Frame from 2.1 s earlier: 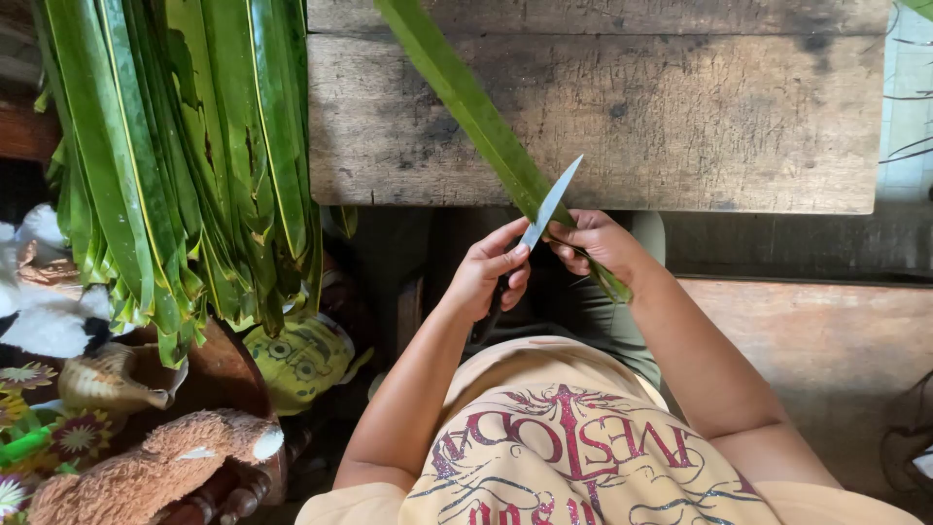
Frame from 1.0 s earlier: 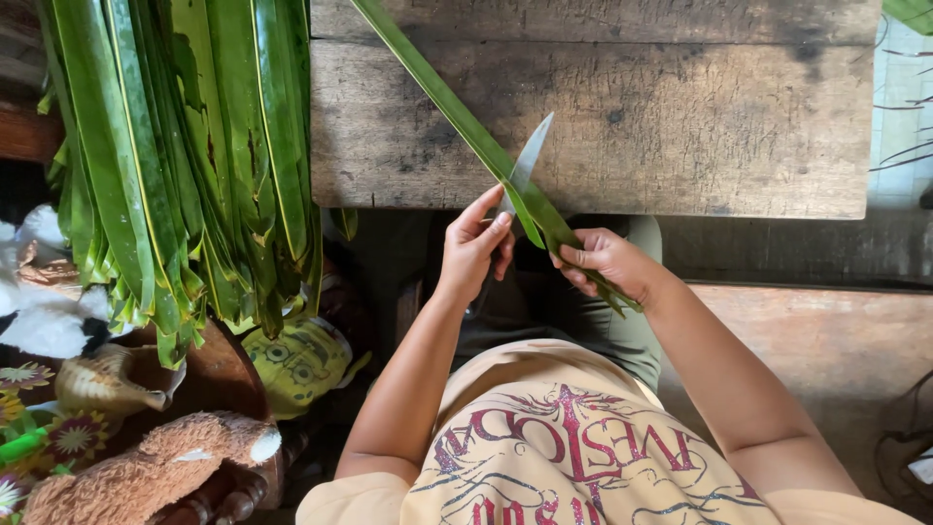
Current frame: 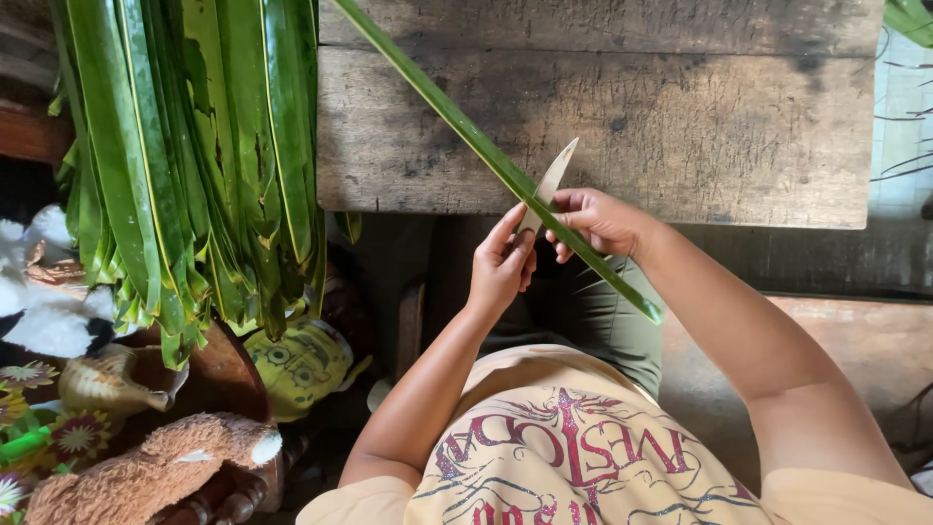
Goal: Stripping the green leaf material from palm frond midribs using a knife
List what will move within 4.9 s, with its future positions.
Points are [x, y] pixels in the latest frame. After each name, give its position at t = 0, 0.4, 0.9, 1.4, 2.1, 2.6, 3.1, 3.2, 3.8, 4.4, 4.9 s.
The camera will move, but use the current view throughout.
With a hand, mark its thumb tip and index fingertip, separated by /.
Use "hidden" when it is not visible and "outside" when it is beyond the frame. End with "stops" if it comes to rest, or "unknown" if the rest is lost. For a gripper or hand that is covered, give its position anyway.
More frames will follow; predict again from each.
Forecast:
black-handled kitchen knife: [531, 222] [531, 219] [535, 214] [547, 220] [556, 217] [555, 210] [557, 215] [552, 215] [548, 225] [537, 215] [567, 236]
long green palm leaflet: [487, 152] [500, 155] [506, 157] [522, 157] [541, 172] [547, 173] [544, 175] [534, 172] [525, 181] [526, 180] [554, 188]
left hand: [529, 233]/[525, 203] [530, 233]/[526, 202] [535, 225]/[528, 195] [549, 229]/[544, 198] [558, 229]/[552, 199] [555, 216]/[548, 187] [555, 223]/[549, 197] [551, 225]/[546, 196] [547, 233]/[544, 204] [539, 225]/[535, 196] [568, 241]/[564, 208]
right hand: [547, 220]/[541, 215] [545, 227]/[546, 220] [562, 230]/[553, 217] [558, 228]/[551, 207] [571, 217]/[566, 204] [588, 226]/[584, 213] [569, 215]/[565, 202] [563, 212]/[559, 201] [561, 222]/[555, 210] [588, 245]/[581, 233] [582, 229]/[580, 211]

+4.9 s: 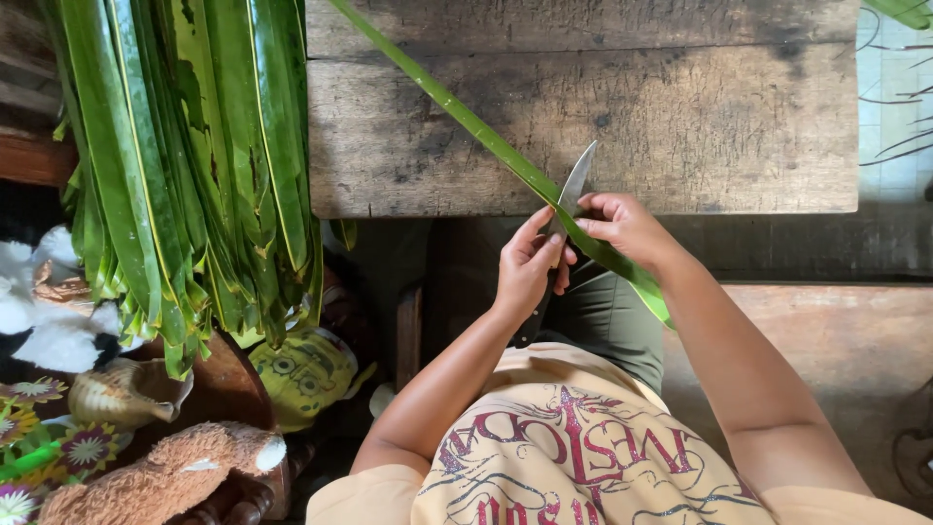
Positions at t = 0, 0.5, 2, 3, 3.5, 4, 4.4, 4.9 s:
black-handled kitchen knife: [557, 233] [535, 216] [511, 209] [503, 207] [520, 217] [499, 209] [504, 210] [508, 214]
long green palm leaflet: [542, 187] [529, 186] [536, 209] [531, 209] [534, 210] [533, 216] [539, 223] [541, 216]
left hand: [558, 238]/[553, 205] [536, 224]/[529, 193] [513, 215]/[503, 186] [506, 213]/[496, 185] [521, 223]/[514, 192] [499, 215]/[487, 183] [503, 218]/[493, 187] [507, 220]/[498, 185]
right hand: [573, 226]/[571, 209] [585, 246]/[580, 232] [556, 224]/[552, 214] [545, 220]/[540, 211] [532, 214]/[528, 200] [536, 225]/[528, 205] [522, 210]/[517, 200] [521, 202]/[518, 188]

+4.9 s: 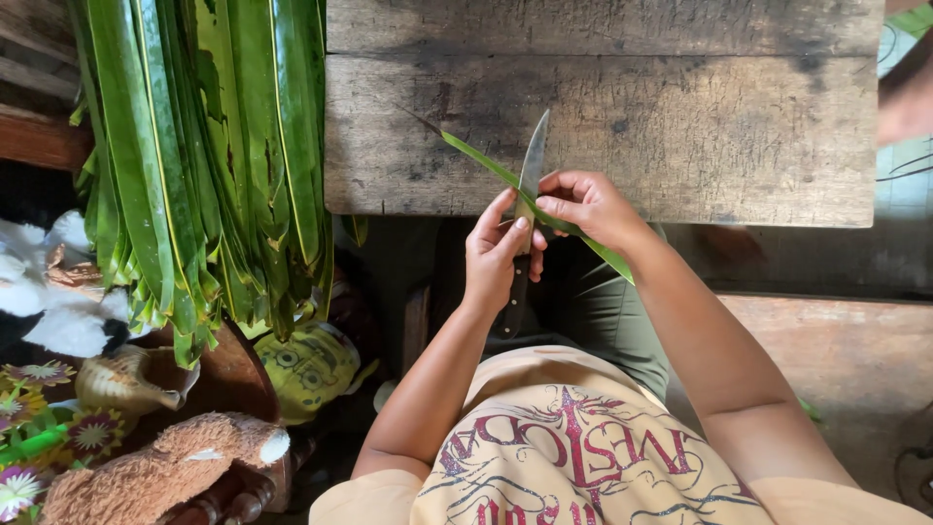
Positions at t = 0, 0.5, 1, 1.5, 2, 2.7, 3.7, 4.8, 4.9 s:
black-handled kitchen knife: [523, 216] [524, 230] [514, 242] [494, 248] [504, 244] [535, 243] [512, 214] [551, 255] [551, 254]
long green palm leaflet: [557, 219] [555, 230] [535, 230] [590, 168] [548, 215] [528, 202] [490, 187] [502, 170] [507, 170]
left hand: [523, 222]/[515, 187] [524, 236]/[516, 196] [514, 243]/[498, 208] [494, 242]/[471, 216] [504, 243]/[491, 220] [534, 250]/[509, 206] [509, 230]/[505, 198] [551, 253]/[550, 203] [552, 254]/[549, 202]
right hand: [536, 204]/[534, 190] [533, 211]/[533, 202] [516, 219]/[523, 211] [571, 157]/[571, 156] [528, 239]/[533, 231] [538, 251]/[505, 175] [566, 246]/[561, 256] [573, 229]/[565, 241] [568, 224]/[570, 233]

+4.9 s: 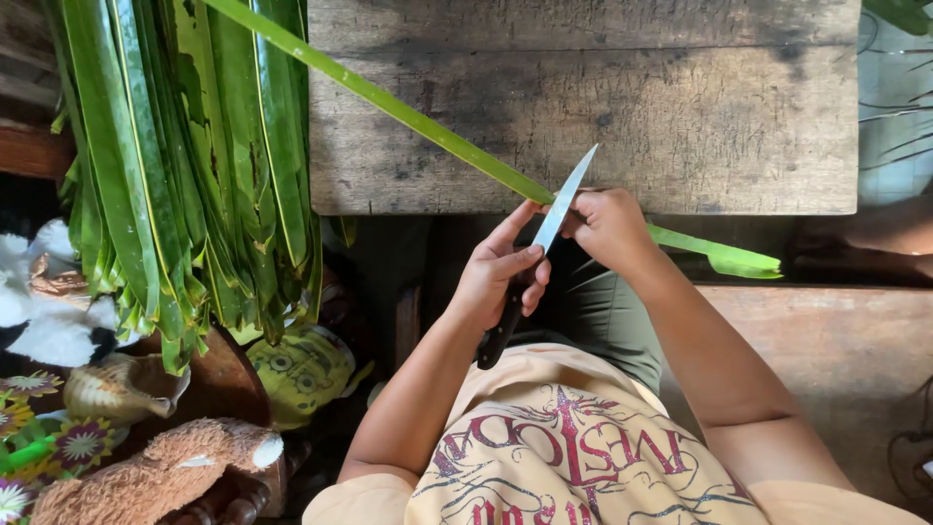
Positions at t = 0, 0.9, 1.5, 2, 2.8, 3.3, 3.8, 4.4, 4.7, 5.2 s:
black-handled kitchen knife: [538, 249] [535, 233] [509, 212] [506, 206] [532, 213] [517, 211] [542, 228] [510, 208] [513, 210] [473, 201]
long green palm leaflet: [493, 168] [499, 176] [486, 177] [487, 186] [505, 189] [511, 207] [521, 214] [514, 212] [513, 211] [507, 217]
left hand: [539, 249]/[534, 198] [537, 226]/[536, 185] [510, 213]/[510, 180] [509, 215]/[503, 178] [531, 225]/[530, 187] [517, 220]/[514, 184] [542, 241]/[539, 205] [511, 218]/[504, 183] [514, 220]/[510, 186] [476, 210]/[473, 180]
right hand: [555, 219]/[557, 229] [573, 210]/[559, 201] [551, 214]/[545, 209] [574, 216]/[548, 206] [564, 218]/[561, 221] [576, 236]/[572, 231] [532, 234]/[535, 230] [550, 223]/[543, 218] [511, 212]/[508, 202] [528, 216]/[526, 214]

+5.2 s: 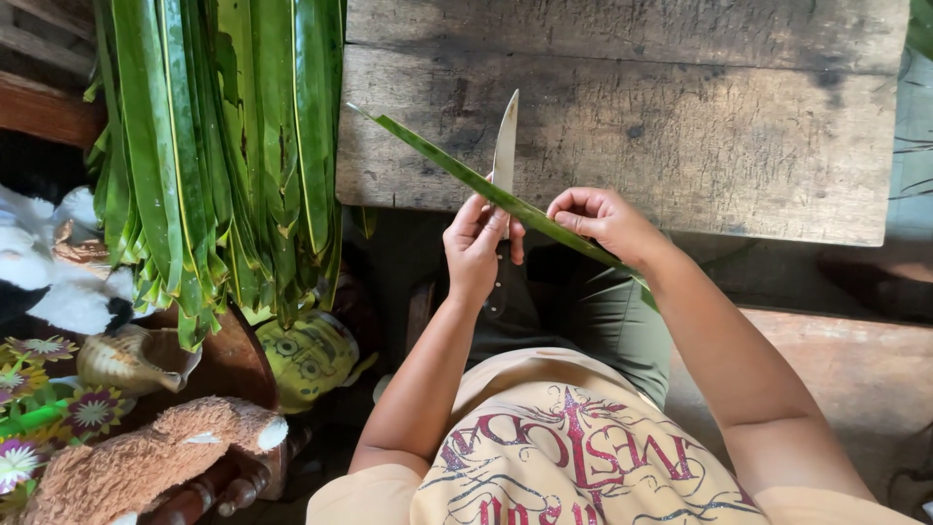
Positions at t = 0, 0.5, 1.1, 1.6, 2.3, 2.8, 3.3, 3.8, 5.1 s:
black-handled kitchen knife: [500, 200] [506, 212] [504, 212] [478, 204] [537, 229] [543, 227] [550, 234] [546, 231] [510, 207]
long green palm leaflet: [532, 219] [531, 227] [533, 228] [534, 217] [567, 222] [575, 227] [529, 212] [525, 187] [457, 144]
left hand: [503, 209]/[502, 179] [508, 220]/[507, 192] [505, 220]/[503, 190] [481, 212]/[471, 181] [537, 240]/[530, 198] [541, 235]/[527, 188] [549, 238]/[553, 204] [545, 233]/[553, 206] [507, 214]/[514, 189]
right hand: [553, 220]/[550, 217] [516, 216]/[514, 213] [492, 218]/[488, 213] [541, 211]/[537, 208] [544, 211]/[543, 209] [572, 230]/[565, 229] [558, 234]/[554, 235] [561, 226]/[556, 222] [564, 249]/[558, 254]

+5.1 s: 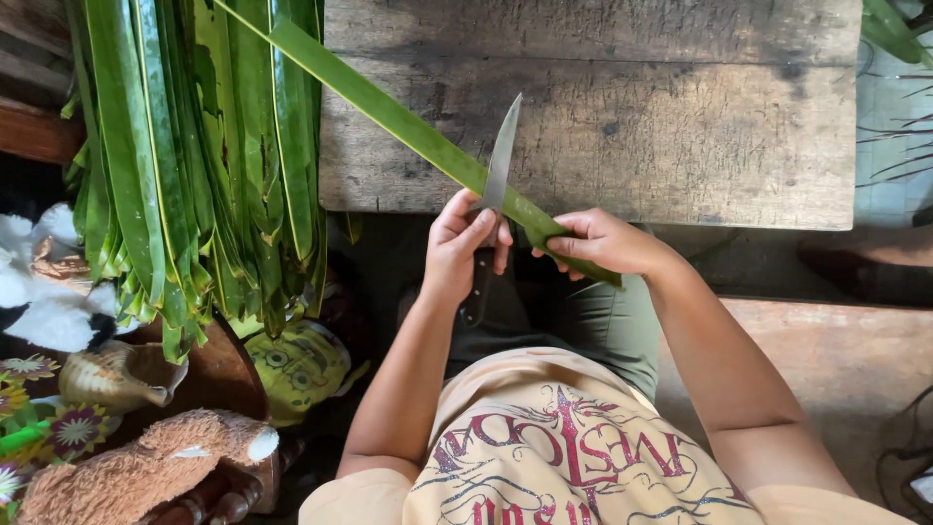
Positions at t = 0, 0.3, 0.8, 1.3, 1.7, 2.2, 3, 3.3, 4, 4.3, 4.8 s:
black-handled kitchen knife: [491, 207] [527, 242] [524, 240] [523, 237] [519, 229] [521, 226] [486, 193] [490, 192] [496, 195] [505, 199] [519, 209]
long green palm leaflet: [437, 147] [434, 132] [429, 125] [429, 137] [437, 153] [436, 117] [447, 130] [460, 135] [465, 145] [467, 154] [466, 157]
left hand: [489, 214]/[495, 189] [525, 245]/[522, 200] [524, 237]/[518, 195] [526, 230]/[519, 197] [522, 217]/[523, 187] [524, 222]/[523, 187] [492, 201]/[486, 170] [492, 202]/[483, 166] [497, 204]/[487, 169] [503, 209]/[492, 175] [520, 220]/[510, 187]
right hand: [546, 246]/[542, 251] [545, 221]/[544, 226] [538, 209]/[549, 209] [547, 212]/[560, 215] [551, 219]/[551, 211] [544, 213]/[541, 213] [544, 216]/[538, 207] [547, 218]/[524, 202] [536, 224]/[529, 216] [542, 217]/[535, 210] [538, 214]/[522, 206]

